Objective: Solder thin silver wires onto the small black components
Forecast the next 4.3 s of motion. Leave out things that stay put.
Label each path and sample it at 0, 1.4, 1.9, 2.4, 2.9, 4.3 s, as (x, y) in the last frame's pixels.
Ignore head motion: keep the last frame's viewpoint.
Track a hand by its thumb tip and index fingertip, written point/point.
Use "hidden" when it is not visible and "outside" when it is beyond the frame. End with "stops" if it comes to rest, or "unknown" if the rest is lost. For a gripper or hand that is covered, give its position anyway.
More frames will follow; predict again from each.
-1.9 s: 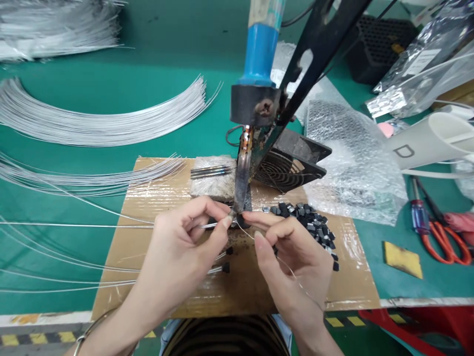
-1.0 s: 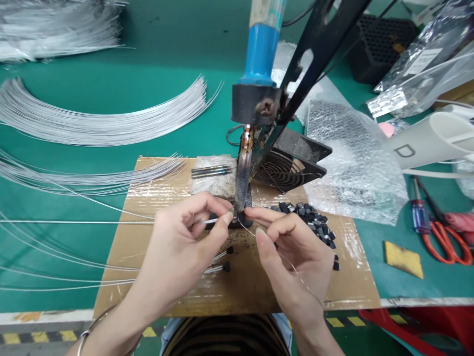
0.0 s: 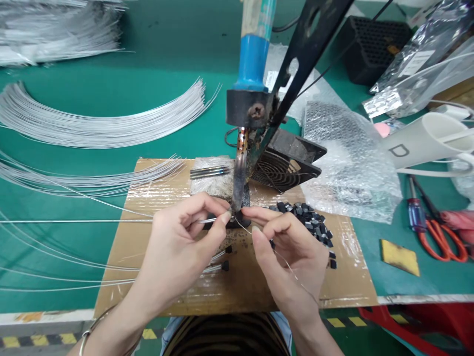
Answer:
pair of thin silver wires: (111, 221) (105, 221) (105, 221) stops

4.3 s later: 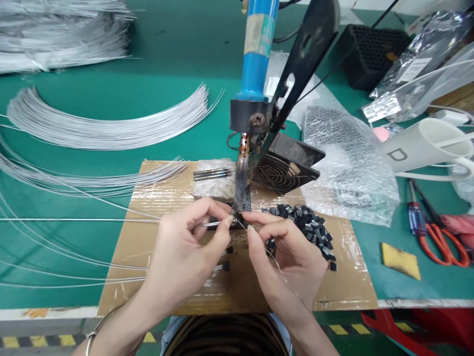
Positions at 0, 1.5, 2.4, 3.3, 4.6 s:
thin solder wire: (276, 262) (273, 263) (273, 264) (335, 251) (320, 247)
pair of thin silver wires: (111, 220) (108, 220) (108, 220) (79, 263) (57, 264)
small black component: (238, 218) (238, 219) (238, 219) (220, 242) (221, 252)
left hand: (230, 220)/(231, 228) (230, 222)/(232, 229) (230, 223)/(232, 231) (205, 251)/(213, 250) (149, 186)/(153, 188)
right hand: (250, 234)/(254, 246) (249, 235)/(251, 244) (247, 236)/(251, 245) (356, 246)/(331, 245) (330, 241)/(306, 239)

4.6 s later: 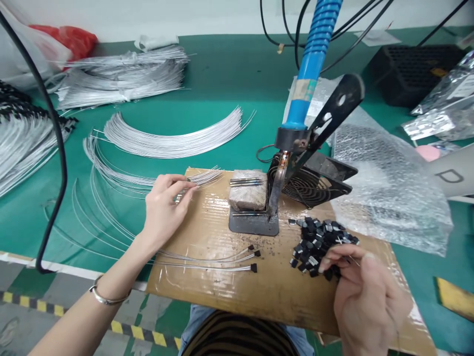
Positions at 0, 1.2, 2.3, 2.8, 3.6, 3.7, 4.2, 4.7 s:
thin solder wire: (354, 262) (308, 279) (301, 266) (318, 250) (327, 280) (318, 283) (311, 281) (313, 279)
pair of thin silver wires: (122, 184) (139, 207) (154, 207) (161, 202) (166, 205) (166, 205) (166, 206) (173, 203)
left hand: (194, 187)/(196, 189) (213, 250)/(210, 261) (238, 263)/(236, 272) (247, 251)/(240, 265) (247, 247)/(244, 256) (246, 248)/(243, 256) (247, 246)/(242, 254) (249, 249)/(247, 255)
right hand: (365, 256)/(337, 252) (290, 262)/(283, 270) (272, 251)/(271, 252) (295, 221)/(297, 223) (282, 251)/(280, 259) (272, 256)/(270, 263) (268, 250)/(266, 257) (272, 245)/(268, 249)

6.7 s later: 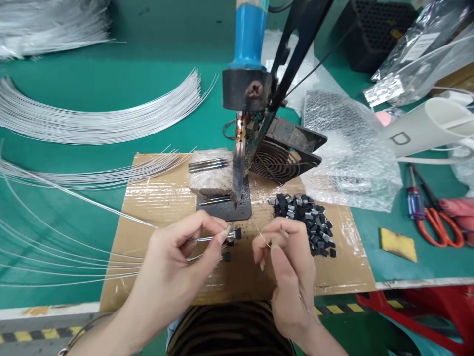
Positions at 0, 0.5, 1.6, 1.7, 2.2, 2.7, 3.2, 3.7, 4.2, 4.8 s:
thin solder wire: (271, 249) (279, 268) (276, 249) (277, 248) (277, 247) (278, 249) (277, 249) (275, 250) stops
pair of thin silver wires: (104, 207) (107, 203) (111, 194) (111, 194) (110, 192) (105, 192) (104, 191) (102, 190) (100, 190) (98, 191)
small black component: (238, 233) (238, 225) (238, 209) stops
left hand: (226, 234)/(227, 244) (228, 228)/(230, 236) (227, 210)/(230, 218) stops
right hand: (275, 241)/(264, 238) (257, 244)/(262, 258) (253, 225)/(262, 238) (254, 223)/(261, 236) (255, 220)/(262, 234) (254, 222)/(261, 235) stops

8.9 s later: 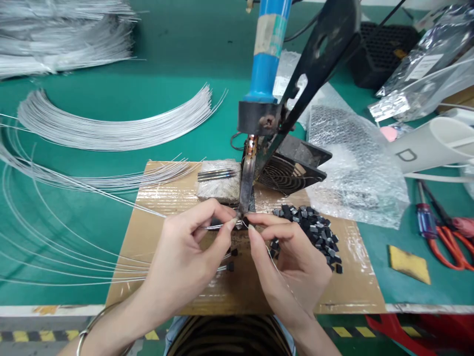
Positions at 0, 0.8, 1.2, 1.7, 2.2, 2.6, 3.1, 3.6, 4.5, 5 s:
thin solder wire: (274, 263) (274, 263) (275, 263) (311, 244) (343, 250) (339, 249) (331, 245) (328, 246) (317, 236) (319, 238)
pair of thin silver wires: (115, 200) (117, 199) (118, 198) (110, 203) (90, 259) (75, 254) hidden hidden hidden hidden
small black component: (244, 221) (244, 220) (244, 219) (235, 227) (224, 241) (224, 248) stops
pair of thin silver wires: hidden hidden hidden hidden hidden hidden (46, 188) (48, 191) (41, 193) (18, 197)
left hand: (233, 222)/(237, 230) (235, 221)/(238, 228) (233, 222)/(237, 229) (221, 234)/(224, 238) (210, 253)/(218, 256) (166, 189)/(167, 188) (154, 171)/(151, 176) (162, 180)/(162, 184) (155, 177)/(157, 180) (150, 195)/(148, 201)
right hand: (253, 235)/(256, 243) (253, 235)/(257, 243) (254, 234)/(257, 243) (296, 228)/(293, 232) (369, 250)/(326, 229) (356, 250)/(319, 237) (345, 242)/(313, 235) (341, 243)/(311, 238) (326, 241)/(304, 241) (328, 245)/(305, 245)

